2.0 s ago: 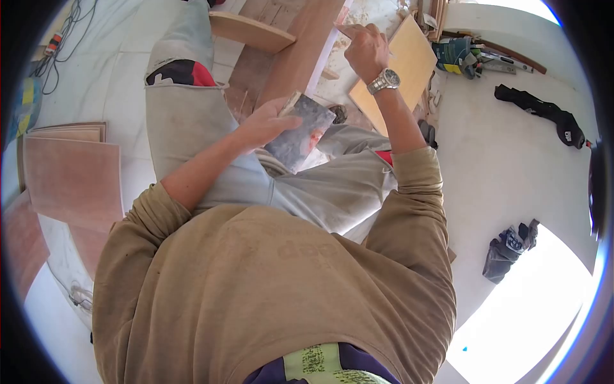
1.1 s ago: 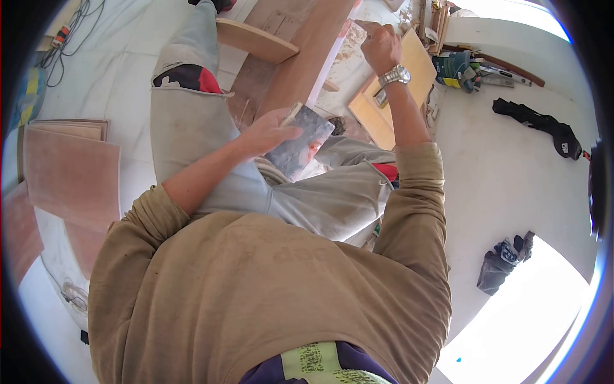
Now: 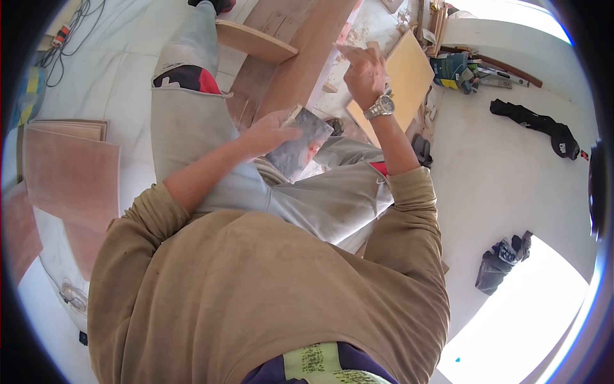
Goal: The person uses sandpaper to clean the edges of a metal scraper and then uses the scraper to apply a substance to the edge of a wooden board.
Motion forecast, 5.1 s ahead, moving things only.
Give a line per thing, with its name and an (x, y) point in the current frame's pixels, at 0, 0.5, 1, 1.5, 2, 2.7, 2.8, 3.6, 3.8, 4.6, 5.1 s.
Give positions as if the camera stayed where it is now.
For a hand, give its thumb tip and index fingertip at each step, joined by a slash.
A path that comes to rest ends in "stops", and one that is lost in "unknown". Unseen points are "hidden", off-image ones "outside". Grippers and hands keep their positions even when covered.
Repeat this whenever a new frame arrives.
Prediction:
thin metal putty scraper: (362, 58) (363, 53) (375, 40) (368, 40) (370, 36) (366, 45) (367, 43) (375, 31) (369, 34) (361, 53) (375, 26)
right hand: (354, 63)/(338, 45) (357, 59)/(341, 41) (365, 46)/(352, 29) (353, 46)/(338, 34) (364, 45)/(347, 28) (351, 58)/(332, 44) (357, 52)/(340, 37) (364, 40)/(350, 25) (354, 46)/(339, 36) (357, 62)/(337, 46) (362, 37)/(347, 25)

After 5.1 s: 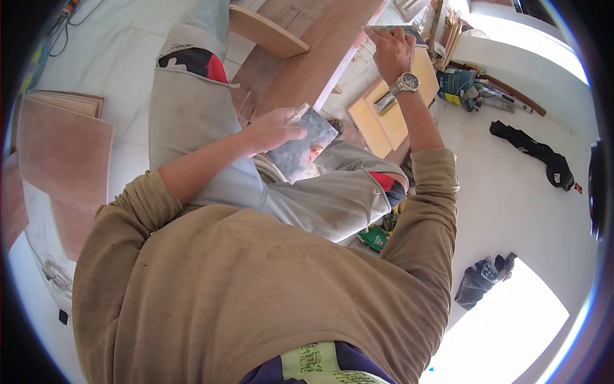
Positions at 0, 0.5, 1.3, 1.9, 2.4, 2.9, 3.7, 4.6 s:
thin metal putty scraper: (394, 36) (395, 37) (377, 67) (379, 59) (374, 67) (380, 55) (382, 56) (379, 68)
right hand: (379, 45)/(366, 29) (388, 43)/(373, 25) (367, 75)/(349, 56) (365, 68)/(348, 47) (367, 78)/(350, 58) (372, 64)/(360, 42) (377, 63)/(361, 41) (369, 74)/(356, 53)

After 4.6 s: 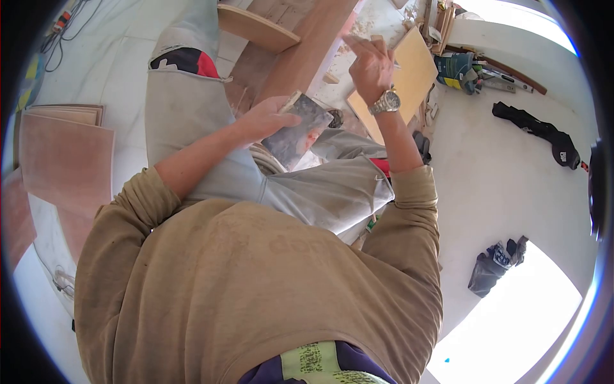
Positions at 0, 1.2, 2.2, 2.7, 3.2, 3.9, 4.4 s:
thin metal putty scraper: (369, 50) (370, 47) (376, 41) (370, 62) (372, 55) (376, 56) (372, 35)
right hand: (360, 57)/(345, 37) (362, 54)/(347, 32) (369, 48)/(355, 28) (357, 66)/(342, 46) (362, 63)/(350, 39) (366, 60)/(358, 39) (363, 43)/(345, 26)

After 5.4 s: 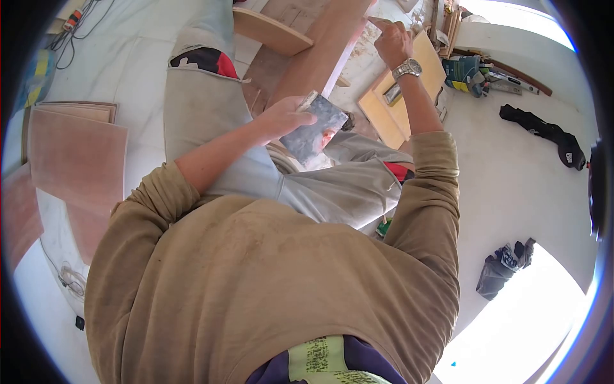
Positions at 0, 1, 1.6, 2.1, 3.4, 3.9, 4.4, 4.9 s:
wide metal scraper with pink filler blob: (314, 128) (314, 129) (314, 130) (314, 131) (321, 101) (305, 126) (305, 146) (305, 146)
thin metal putty scraper: (390, 31) (383, 31) (371, 62) (368, 68) (368, 128) (386, 75) (382, 56) (370, 65)
left hand: (315, 120)/(324, 116) (316, 119)/(323, 114) (316, 120)/(325, 115) (316, 119)/(325, 113) (322, 88)/(325, 72) (306, 113)/(306, 97) (305, 140)/(309, 128) (306, 137)/(312, 127)
right hand: (383, 38)/(368, 18) (374, 40)/(363, 22) (362, 71)/(346, 48) (353, 80)/(335, 59) (374, 139)/(354, 115) (388, 82)/(376, 62) (370, 59)/(359, 42) (364, 68)/(350, 52)

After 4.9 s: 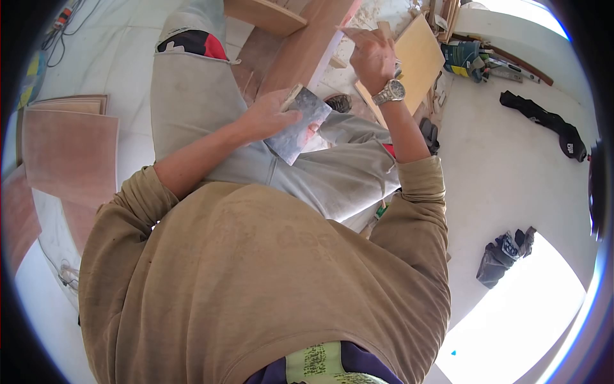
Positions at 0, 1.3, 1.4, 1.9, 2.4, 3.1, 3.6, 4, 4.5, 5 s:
thin metal putty scraper: (366, 41) (366, 39) (363, 45) (361, 43) (375, 29) (376, 30) (373, 38) (370, 36) (376, 32) (363, 43)
right hand: (359, 45)/(345, 28) (358, 45)/(343, 27) (354, 52)/(338, 34) (351, 51)/(337, 32) (366, 32)/(358, 11) (369, 36)/(358, 15) (365, 44)/(352, 26) (363, 39)/(347, 22) (365, 38)/(353, 21) (353, 52)/(338, 32)

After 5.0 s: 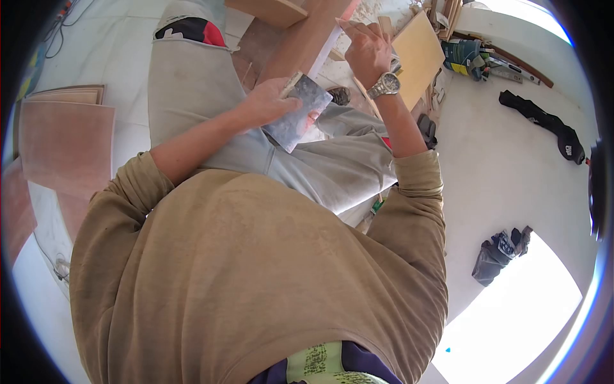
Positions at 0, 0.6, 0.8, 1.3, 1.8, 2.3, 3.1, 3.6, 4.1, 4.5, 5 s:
thin metal putty scraper: (366, 35) (359, 44) (368, 42) (363, 43) (359, 35) (370, 25) (363, 32) (385, 15) (385, 15) (374, 28) (371, 29)
right hand: (354, 43)/(340, 24) (351, 53)/(334, 34) (358, 49)/(344, 29) (348, 50)/(333, 30) (345, 44)/(328, 25) (363, 33)/(349, 11) (355, 44)/(342, 21) (368, 21)/(354, 5) (370, 17)/(355, 3) (358, 34)/(343, 18) (361, 36)/(346, 14)

